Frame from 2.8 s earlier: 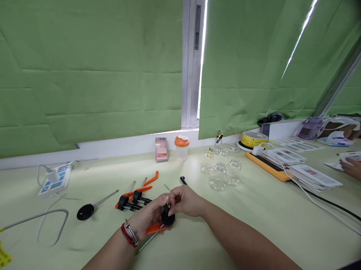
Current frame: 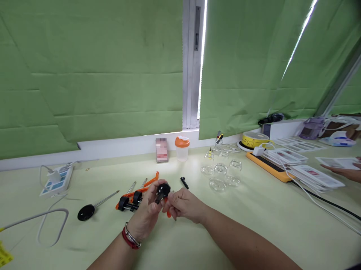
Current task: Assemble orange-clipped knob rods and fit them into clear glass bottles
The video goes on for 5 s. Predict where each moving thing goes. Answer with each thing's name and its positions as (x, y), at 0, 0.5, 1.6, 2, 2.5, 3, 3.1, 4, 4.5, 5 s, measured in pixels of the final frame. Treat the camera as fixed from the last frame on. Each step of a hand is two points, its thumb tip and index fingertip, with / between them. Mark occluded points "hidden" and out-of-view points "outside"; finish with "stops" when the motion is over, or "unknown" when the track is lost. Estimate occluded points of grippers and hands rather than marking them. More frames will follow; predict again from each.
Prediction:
black knob rod assembly with orange clip: (163, 194) (162, 193) (119, 188) (119, 195) (110, 206) stops
black knob with metal rod: (88, 211) (88, 211) (88, 211) (88, 211) hidden hidden hidden (154, 191) (137, 188) (136, 189)
left hand: (157, 203)/(166, 183) (162, 209)/(164, 181) (113, 195)/(113, 197) (115, 201)/(116, 201) (109, 192)/(105, 195) (100, 202)/(96, 205) (100, 203)/(96, 206) (159, 191)/(154, 187) (146, 185)/(139, 185) (146, 185)/(139, 185)
right hand: (169, 193)/(166, 214) (160, 210)/(174, 217) (169, 212)/(173, 215) (170, 214)/(174, 217) (170, 213)/(174, 216) (170, 213)/(174, 216) (170, 213)/(173, 216) (169, 208)/(168, 206) (161, 188)/(152, 180) (161, 186)/(157, 184)

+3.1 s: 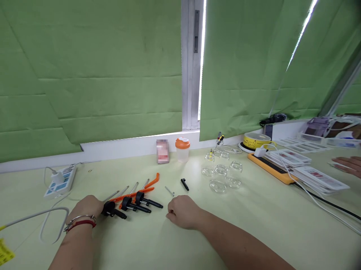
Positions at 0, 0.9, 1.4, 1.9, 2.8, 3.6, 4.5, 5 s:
black knob with metal rod: hidden (153, 193) (138, 189) (138, 190) (155, 200) (161, 200) (163, 202) (166, 202)
orange plastic clip: (153, 181) (153, 181) (153, 181) (153, 187) (182, 185) (184, 187) (178, 197) (178, 197)
left hand: (101, 204)/(97, 207) (158, 192)/(154, 189) (146, 186)/(139, 186) (146, 186)/(139, 186) (166, 201)/(161, 198) (170, 203)/(165, 202) (172, 207)/(166, 202) (173, 208)/(174, 200)
right hand: (170, 215)/(173, 217) (169, 209)/(168, 208) (162, 189)/(153, 181) (161, 187)/(157, 185) (186, 191)/(183, 184) (185, 195)/(180, 189) (183, 195)/(181, 188) (183, 197)/(182, 193)

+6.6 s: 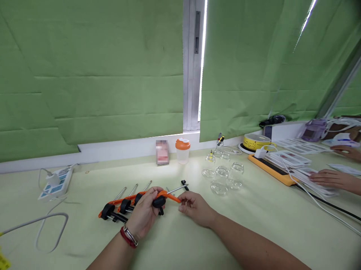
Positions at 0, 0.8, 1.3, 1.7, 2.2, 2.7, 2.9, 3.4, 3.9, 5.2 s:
black knob with metal rod: (160, 201) (156, 197) (156, 197) (160, 197) (165, 202) (173, 214) (175, 217) (177, 222) (176, 221) (176, 210)
orange plastic clip: (168, 195) (163, 190) (162, 189) (166, 191) (171, 197) (180, 208) (181, 210) (182, 213) (178, 212) hidden
silver screw: hidden hidden (170, 202) (175, 212) (178, 218) (180, 202) (178, 200) (177, 206) (175, 207) hidden
left hand: (160, 191)/(163, 191) (155, 187)/(157, 188) (154, 187)/(157, 189) (157, 188)/(162, 190) (162, 191)/(169, 191) (172, 201)/(179, 201) (175, 204)/(182, 204) (177, 208)/(185, 207) (178, 208)/(183, 211) (176, 207)/(184, 213)
right hand: (178, 209)/(176, 203) (175, 216)/(170, 204) (180, 217)/(176, 218) (181, 229)/(182, 236) (179, 236)/(180, 243) (186, 194)/(186, 194) (184, 192)/(185, 193) (183, 198)/(182, 198) (181, 203)/(178, 202) (174, 229)/(172, 236)

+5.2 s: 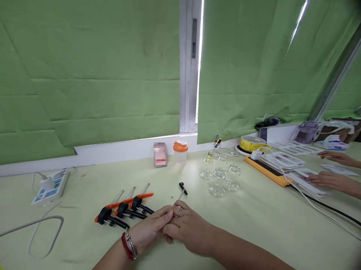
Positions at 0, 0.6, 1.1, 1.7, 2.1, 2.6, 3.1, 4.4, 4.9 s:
black knob with metal rod: (174, 212) (168, 212) (162, 213) (159, 206) (159, 207) (156, 202) stops
orange plastic clip: hidden (173, 206) (166, 199) (162, 196) (162, 195) (159, 191) (161, 191) stops
silver screw: hidden hidden (169, 220) (166, 216) (166, 215) (164, 210) (166, 211) stops
black plastic peg: (183, 188) (183, 188) (183, 188) (185, 189) (188, 192) (182, 201) (181, 205) (176, 209) (175, 210)
left hand: (174, 209)/(182, 215) (172, 206)/(174, 213) (170, 202)/(168, 206) (170, 204)/(166, 203) (169, 203)/(164, 202) (166, 199)/(161, 196) (167, 200)/(164, 197) (168, 211)/(163, 201) (170, 211)/(164, 197)
right hand: (172, 231)/(170, 238) (167, 229)/(166, 231) (180, 208)/(172, 206) (188, 195)/(187, 201) (190, 196)/(188, 196) (185, 205)/(180, 202) (183, 209)/(177, 207) (178, 213)/(170, 209) (178, 213)/(169, 209)

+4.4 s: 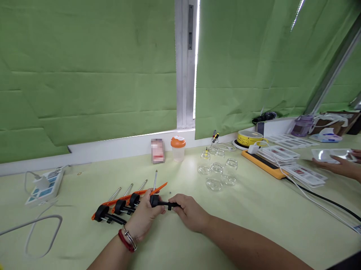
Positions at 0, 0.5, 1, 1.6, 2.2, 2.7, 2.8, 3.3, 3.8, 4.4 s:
black knob with metal rod: (155, 200) (156, 200) (156, 195) (165, 195) (166, 202) (166, 203) (166, 203) (161, 209) (160, 214) (160, 214)
orange plastic clip: (160, 188) (160, 188) (153, 194) hidden hidden hidden hidden hidden (147, 227) (147, 227)
black plastic peg: (174, 205) (172, 205) (170, 205) (174, 221) (171, 223) (171, 223) (171, 224) hidden hidden hidden
left hand: (166, 207)/(160, 198) (167, 207)/(162, 194) (164, 208)/(156, 184) (180, 238)/(164, 184) (176, 232)/(169, 187) (176, 236)/(170, 189) (176, 235)/(170, 188) (169, 214)/(165, 192) (160, 199)/(165, 198) (160, 198)/(166, 196)
right hand: (176, 208)/(168, 205) (175, 209)/(167, 205) (170, 208)/(164, 203) (169, 215)/(165, 213) (167, 213)/(163, 214) (167, 215)/(164, 215) (166, 215)/(163, 215) (176, 192)/(173, 190) (171, 194)/(169, 195) (170, 194)/(171, 195)

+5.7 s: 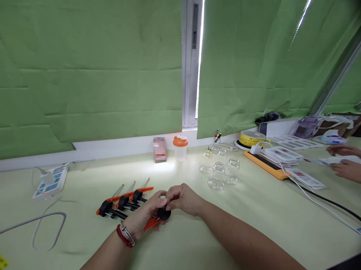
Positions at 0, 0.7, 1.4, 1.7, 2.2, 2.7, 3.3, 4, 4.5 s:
right hand: (166, 210)/(166, 205) (164, 214)/(167, 207) (165, 213)/(167, 208) (166, 218)/(167, 207) (167, 211)/(168, 206) stops

